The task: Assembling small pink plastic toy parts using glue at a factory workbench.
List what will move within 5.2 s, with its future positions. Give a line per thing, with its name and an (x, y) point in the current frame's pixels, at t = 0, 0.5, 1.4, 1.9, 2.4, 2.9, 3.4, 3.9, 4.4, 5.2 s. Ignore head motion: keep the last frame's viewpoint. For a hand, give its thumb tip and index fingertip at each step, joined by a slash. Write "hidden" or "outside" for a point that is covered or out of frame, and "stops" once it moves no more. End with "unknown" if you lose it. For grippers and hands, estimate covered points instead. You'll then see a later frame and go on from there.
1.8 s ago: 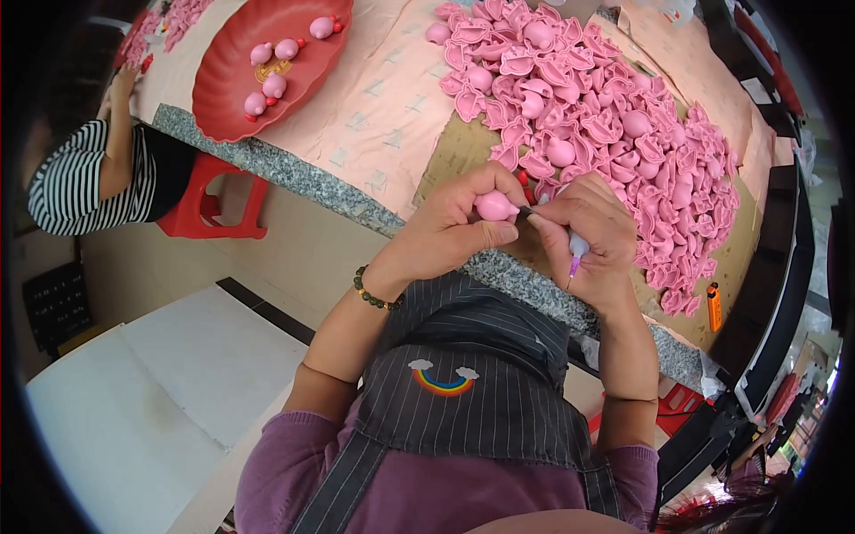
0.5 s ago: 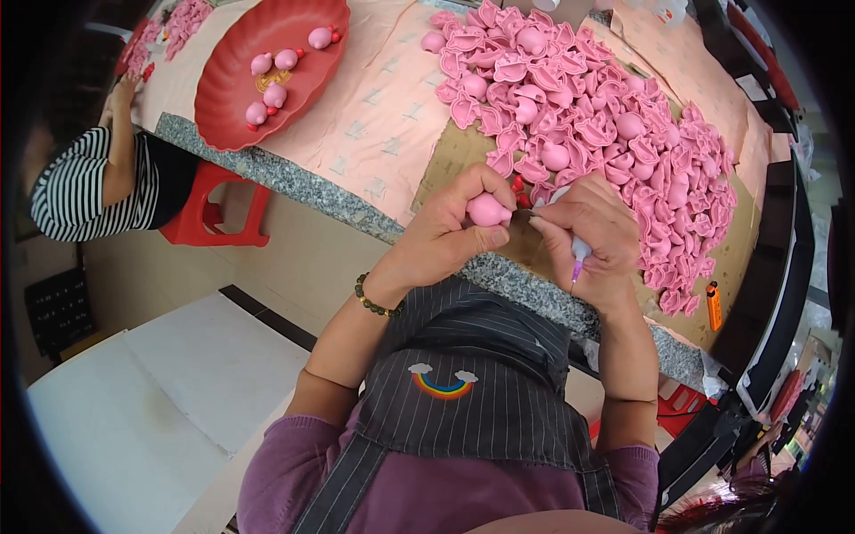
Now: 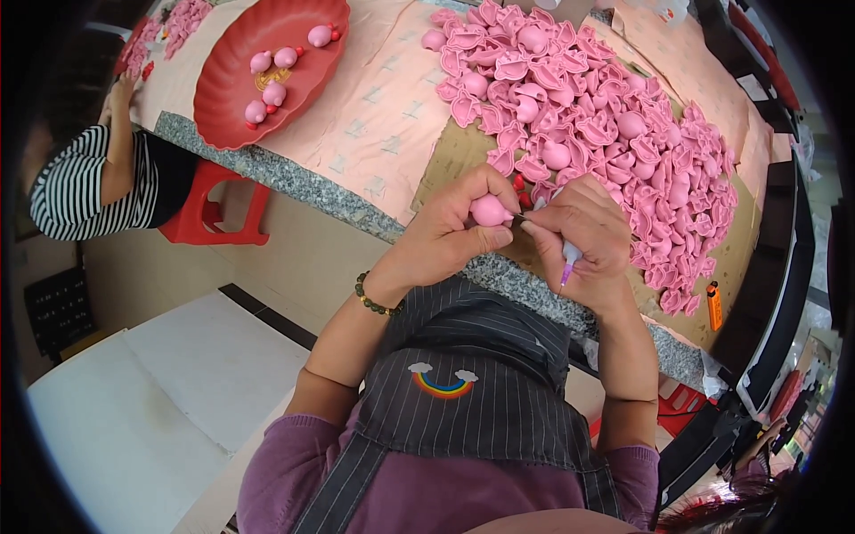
round pink toy figure with red feet: (489, 211) (484, 214) (486, 215) (485, 215) (484, 213) (485, 224) (485, 220) (482, 222) (485, 219) (397, 217)
small dark scraper blade: (518, 220) (520, 219) (516, 221) (515, 226) (517, 216) (515, 227) (513, 232) hidden hidden (533, 212)
left hand: (509, 238)/(510, 211) (512, 226)/(509, 219) (511, 236)/(508, 213) (510, 238)/(508, 220) (511, 223)/(509, 217) (460, 233)/(504, 221) (490, 240)/(504, 220) (509, 234)/(506, 232) (514, 224)/(509, 225) (419, 227)/(421, 215)
right hand: (535, 220)/(539, 221) (534, 222)/(534, 221) (531, 222)/(536, 224) (529, 228)/(533, 230) (536, 220)/(538, 225) (527, 231)/(534, 233) (529, 236)/(532, 237) (529, 236)/(534, 240) (535, 228)/(538, 231) (542, 213)/(545, 217)

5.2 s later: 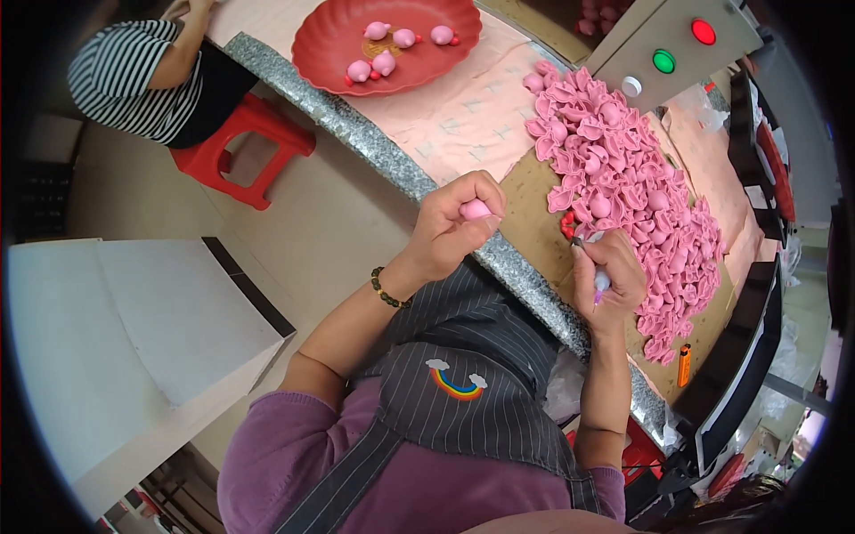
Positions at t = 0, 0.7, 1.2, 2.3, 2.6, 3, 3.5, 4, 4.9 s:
round pink toy figure with red feet: (476, 210) (438, 221) (443, 243) hidden hidden hidden hidden hidden (562, 248)
small glue bottle with purple nozzle: (601, 280) (560, 279) (520, 282) (477, 258) (473, 262) (469, 260) (471, 275) (576, 343) (621, 306)
small dark scraper blade: (577, 242) (522, 247) (484, 251) (271, 61) (276, 56) hidden hidden hidden hidden
small blade with red handle: hidden hidden hidden hidden hidden hidden hidden (577, 262) (606, 271)
left hand: (492, 224)/(496, 215) (395, 204)/(459, 219) (473, 253)/(468, 246) (262, 64)/(260, 72) (267, 59)/(263, 68) (277, 39)/(273, 48) (296, 37)/(289, 39) (252, 40)/(246, 39) (564, 270)/(575, 235)
right hand: (583, 245)/(586, 248) (526, 255)/(529, 258) (491, 254)/(495, 256) (458, 237)/(454, 221) (456, 241)/(452, 225) (454, 238)/(449, 220) (457, 252)/(454, 232) (558, 309)/(565, 303) (598, 279)/(605, 267)

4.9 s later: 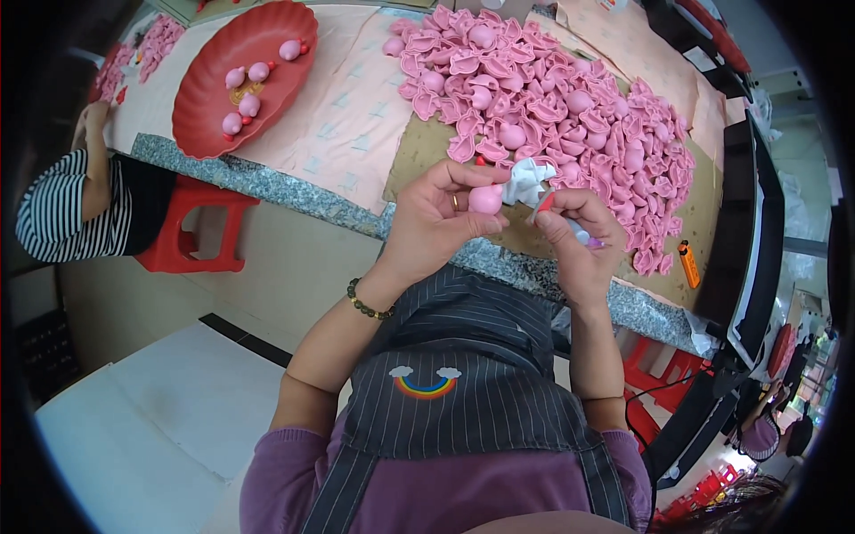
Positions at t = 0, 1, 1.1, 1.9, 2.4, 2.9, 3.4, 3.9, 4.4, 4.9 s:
round pink toy figure with red feet: (485, 200) (486, 203) (485, 203) (476, 203) (473, 202) (469, 194) (466, 191) (454, 184) (459, 185) (464, 188)
small glue bottle with purple nozzle: (580, 235) (543, 223) (539, 220) (527, 214) (525, 229) (547, 210) (514, 196) (508, 218) (517, 203) (526, 200)
small blade with red handle: (542, 206) (495, 188) (493, 186) (475, 184) (478, 188) (497, 176) (467, 163) (475, 173) (476, 165) (482, 168)
left hand: (497, 222)/(493, 180) (496, 219)/(501, 191) (496, 219)/(502, 193) (485, 222)/(482, 188) (484, 215)/(474, 182) (475, 211)/(472, 178) (475, 208)/(466, 179) (469, 203)/(456, 168) (470, 201)/(458, 167) (476, 206)/(462, 170)
right hand: (542, 215)/(544, 200) (506, 191)/(503, 184) (506, 191)/(503, 185) (496, 184)/(491, 179) (494, 188)/(487, 184) (506, 179)/(506, 168) (482, 166)/(480, 165) (478, 188)/(474, 188) (482, 168)/(481, 159) (484, 175)/(484, 157)

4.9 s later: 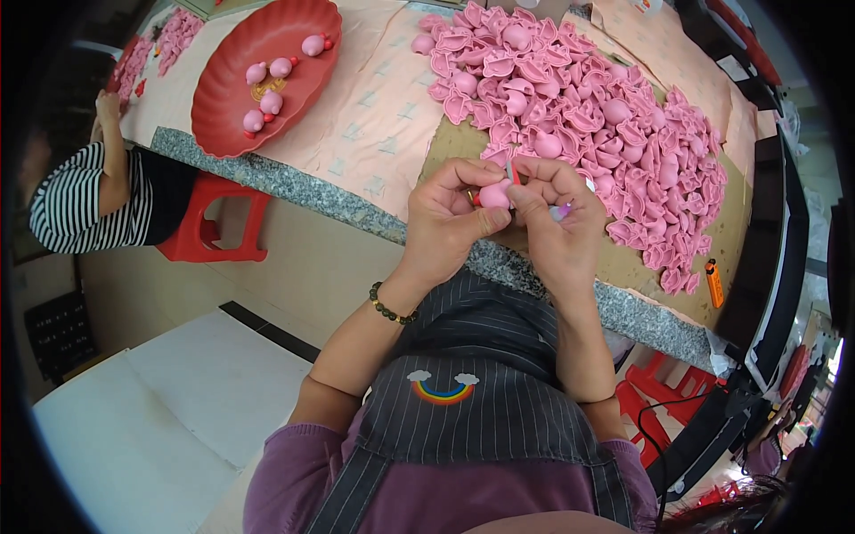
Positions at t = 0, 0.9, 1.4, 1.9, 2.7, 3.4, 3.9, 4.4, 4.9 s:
round pink toy figure with red feet: (494, 196) (506, 201) (488, 188) (470, 210) (323, 128) (248, 94) stops
small glue bottle with purple nozzle: (558, 212) (557, 208) (576, 217) (582, 273) (621, 425) (655, 268) (593, 289) (587, 292) (603, 292)
small blade with red handle: (514, 176) (506, 176) (535, 175) (559, 201) (590, 238) stops
left hand: (506, 216)/(493, 178) (514, 215)/(506, 189) (480, 184)/(486, 168) (466, 185)/(463, 196) (243, 78)/(241, 90) (648, 294)/(663, 265) (576, 306)/(588, 283) (567, 313)/(578, 285) (581, 312)/(593, 287)
right hand: (516, 183)/(516, 165) (523, 180)/(519, 180) (542, 182)/(542, 164) (582, 243)/(590, 228) (609, 433)/(608, 430) (805, 225)/(801, 200) (752, 180)/(753, 161) (754, 153)/(753, 139) (754, 178)/(756, 174)

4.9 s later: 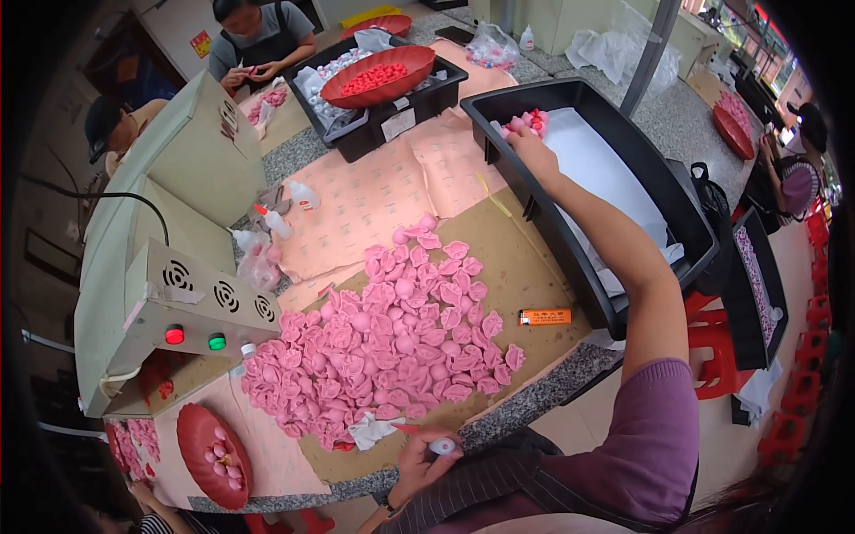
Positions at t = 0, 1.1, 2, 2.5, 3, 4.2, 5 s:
small glue bottle with purple nozzle: (442, 446) (250, 433) (259, 437) stops
bunch of pink toy figures with red feet: (526, 124) hidden (551, 200) (402, 441) (450, 423) (383, 403) (386, 420)
left hand: (459, 454)/(447, 437) (267, 427)/(254, 428) (264, 439)/(249, 434) (381, 385)/(424, 383) (465, 402)/(483, 406) (364, 356)/(408, 327) (361, 377)/(394, 339)
right hand: (510, 153)/(509, 145) (550, 160)/(537, 159) (564, 152)/(522, 167) (429, 444)/(402, 413) (521, 120)/(529, 103) (573, 129)/(578, 132) (420, 377)/(400, 344)

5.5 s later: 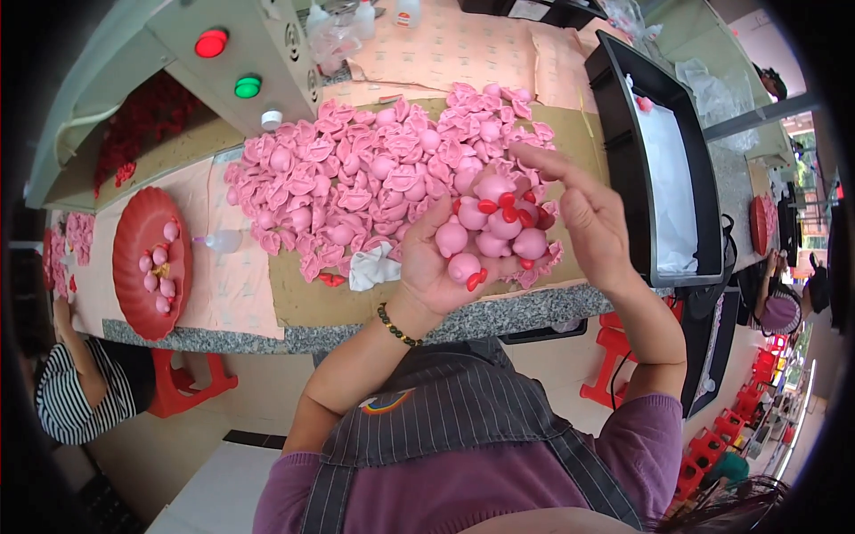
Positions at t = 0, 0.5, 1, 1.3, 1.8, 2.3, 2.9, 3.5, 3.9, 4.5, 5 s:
bunch of pink toy figures with red feet: (490, 228) (491, 240) (486, 247) (486, 237) (414, 271) (298, 326) (294, 321) (314, 304) (302, 300) stops
left hand: (441, 191)/(503, 186) (451, 197)/(509, 200) (439, 203)/(495, 201) (435, 198)/(498, 196) (359, 245)/(424, 215) (256, 320)/(289, 279) (256, 315)/(281, 272) (273, 292)/(300, 246) (254, 292)/(284, 245) (247, 301)/(279, 249) (259, 294)/(284, 250)
right hand: (571, 190)/(529, 152) (616, 111)/(623, 98) (625, 89)/(626, 81) (630, 105)/(644, 102) (563, 195)/(559, 182) (335, 319)/(333, 309) (331, 306)/(301, 299) (341, 300)/(315, 270) (342, 295)/(329, 240) (338, 298)/(335, 252) (322, 312)/(314, 258)

